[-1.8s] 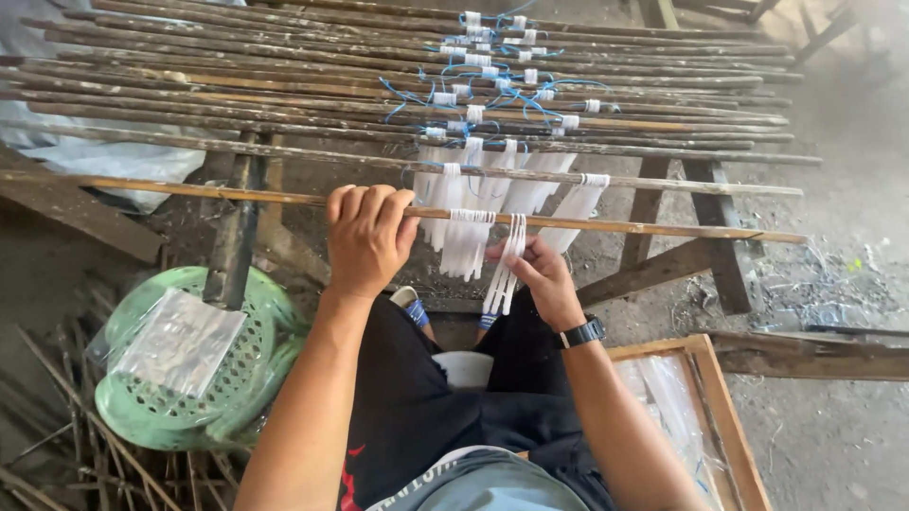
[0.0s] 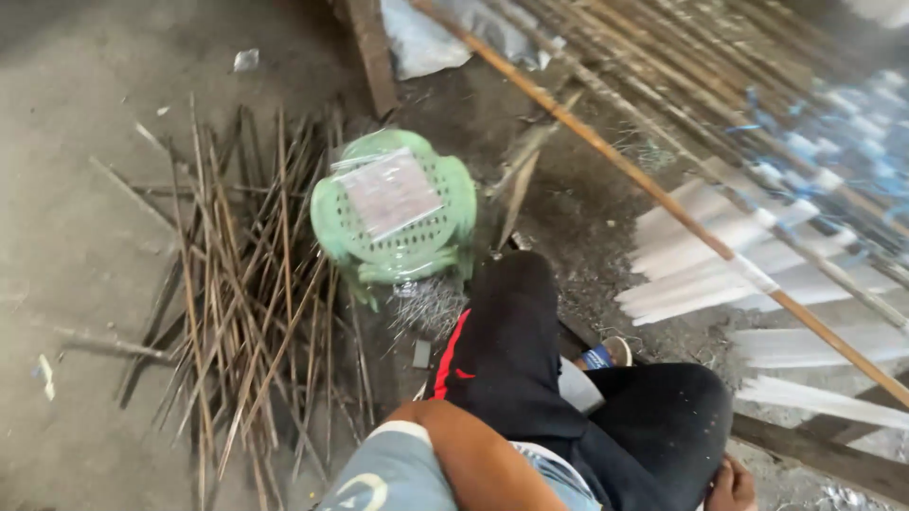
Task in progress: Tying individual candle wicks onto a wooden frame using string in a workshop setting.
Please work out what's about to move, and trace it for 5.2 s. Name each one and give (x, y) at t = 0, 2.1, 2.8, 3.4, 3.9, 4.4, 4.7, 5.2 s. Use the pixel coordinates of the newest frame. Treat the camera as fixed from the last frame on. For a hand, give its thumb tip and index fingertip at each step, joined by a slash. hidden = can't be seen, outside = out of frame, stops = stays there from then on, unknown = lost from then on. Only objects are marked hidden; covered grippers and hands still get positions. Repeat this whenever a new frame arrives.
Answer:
blue string: hidden hidden hidden (522, 264) (672, 403) (707, 422) (739, 374) (752, 204)
left hand: outside (472, 319)/(470, 318) (438, 331)/(435, 335) (496, 302)/(518, 283) (668, 431)/(686, 430) (695, 437)/(704, 407) (729, 356)/(717, 359) (729, 198)/(718, 196)

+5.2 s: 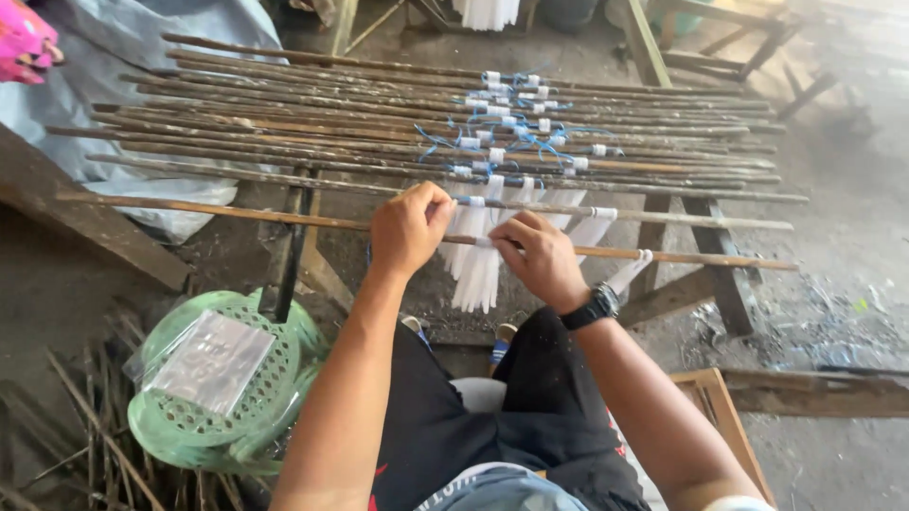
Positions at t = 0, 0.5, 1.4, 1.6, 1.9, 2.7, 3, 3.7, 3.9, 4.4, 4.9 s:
blue string: (466, 202) (459, 201) (516, 193) (587, 198) (600, 217) stops
bunch of white candles: (588, 231) (588, 231) (584, 269) (574, 257) stops
gray wax-spotted wooden rod: (454, 199) (444, 196) (454, 203) (436, 201) stops
left hand: (450, 207)/(444, 210) (452, 206)/(444, 210) (541, 194)/(531, 195) (590, 202)/(585, 210) (592, 216)/(587, 219) (594, 214)/(585, 214) (597, 210)/(581, 208) (594, 210)/(589, 220) (588, 214)/(587, 220) (590, 213)/(586, 219) (582, 208)/(577, 213)
right hand: (492, 241)/(494, 239) (607, 206)/(625, 215) (608, 214)/(612, 212) (607, 214)/(623, 207) (615, 213)/(618, 226) (614, 214)/(611, 221) (619, 221)/(610, 213) (634, 208)/(629, 204) (640, 205)/(634, 200) (611, 226)/(618, 224) (642, 209)/(640, 211)

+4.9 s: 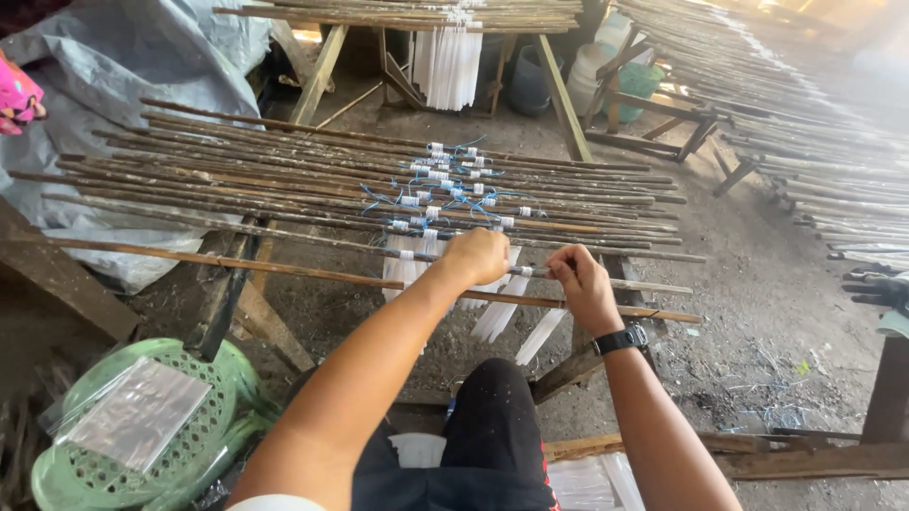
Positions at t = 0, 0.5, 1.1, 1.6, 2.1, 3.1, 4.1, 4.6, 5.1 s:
blue string: (523, 267) (516, 268) (514, 243) (502, 258) (525, 254) (514, 256) (532, 269) stops
left hand: (505, 262)/(504, 267) (501, 262)/(495, 266) (510, 240)/(513, 243) (476, 258)/(485, 235) (523, 258)/(520, 257) (495, 247)/(491, 255) (509, 252)/(508, 259) (505, 257)/(506, 263) (502, 259)/(506, 264)
right hand: (555, 263)/(554, 264) (550, 280)/(551, 269) (549, 252)/(533, 231) (532, 264)/(535, 264) (530, 252)/(536, 252) (532, 270)/(540, 273) (536, 268)/(544, 276) (534, 269)/(540, 277) (540, 287)/(531, 271)

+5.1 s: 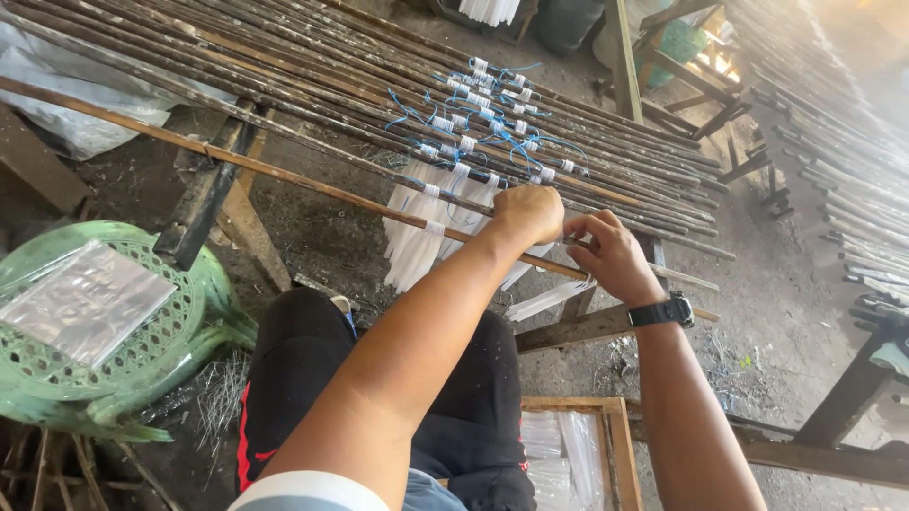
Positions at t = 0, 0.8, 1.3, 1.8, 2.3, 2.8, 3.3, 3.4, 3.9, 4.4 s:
blue string: (564, 234) (546, 225) (591, 218) (614, 214) (597, 217) (620, 219) (651, 217) (662, 216) (683, 217) (669, 222)
bunch of white candles: (525, 265) (525, 265) (525, 265) (525, 265) (525, 265) (525, 265) (525, 265) (525, 265) (526, 284) hidden
left hand: (545, 214)/(543, 220) (513, 209)/(504, 204) (592, 191)/(587, 189) (609, 219)/(606, 219) (614, 197)/(609, 201) (640, 191)/(629, 193) (667, 202)/(651, 204) (669, 205)/(657, 208) (684, 227)/(677, 225) (672, 231)/(669, 230)
right hand: (574, 253)/(567, 233) (617, 223)/(607, 222) (615, 227)/(616, 223) (633, 218)/(640, 218) (597, 217)/(592, 222) (637, 203)/(630, 208) (671, 207)/(665, 206) (679, 206)/(673, 206) (696, 217)/(695, 224) (684, 219)/(696, 236)

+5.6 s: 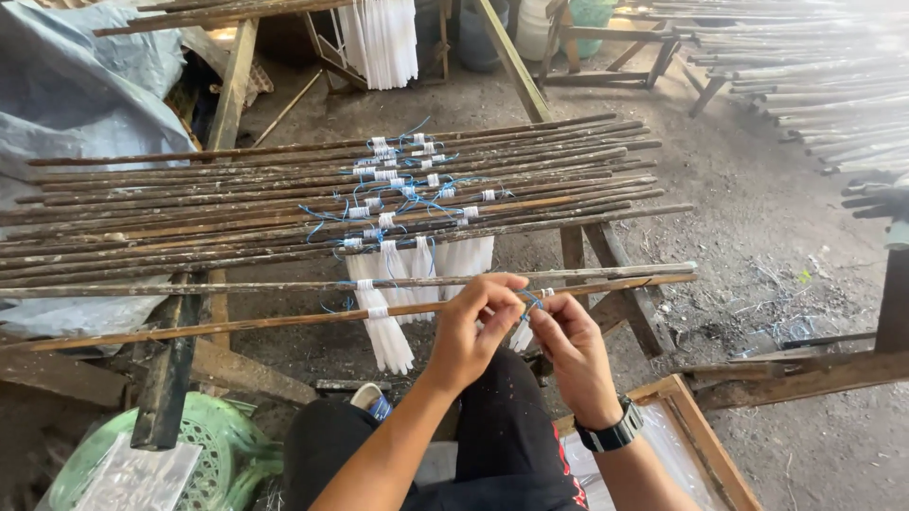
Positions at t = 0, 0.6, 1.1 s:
left hand: (518, 307)/(516, 310) (543, 291)/(535, 293) (530, 279)/(531, 296)
right hand: (536, 312)/(538, 322) (550, 309)/(545, 314) (537, 286)/(539, 290)

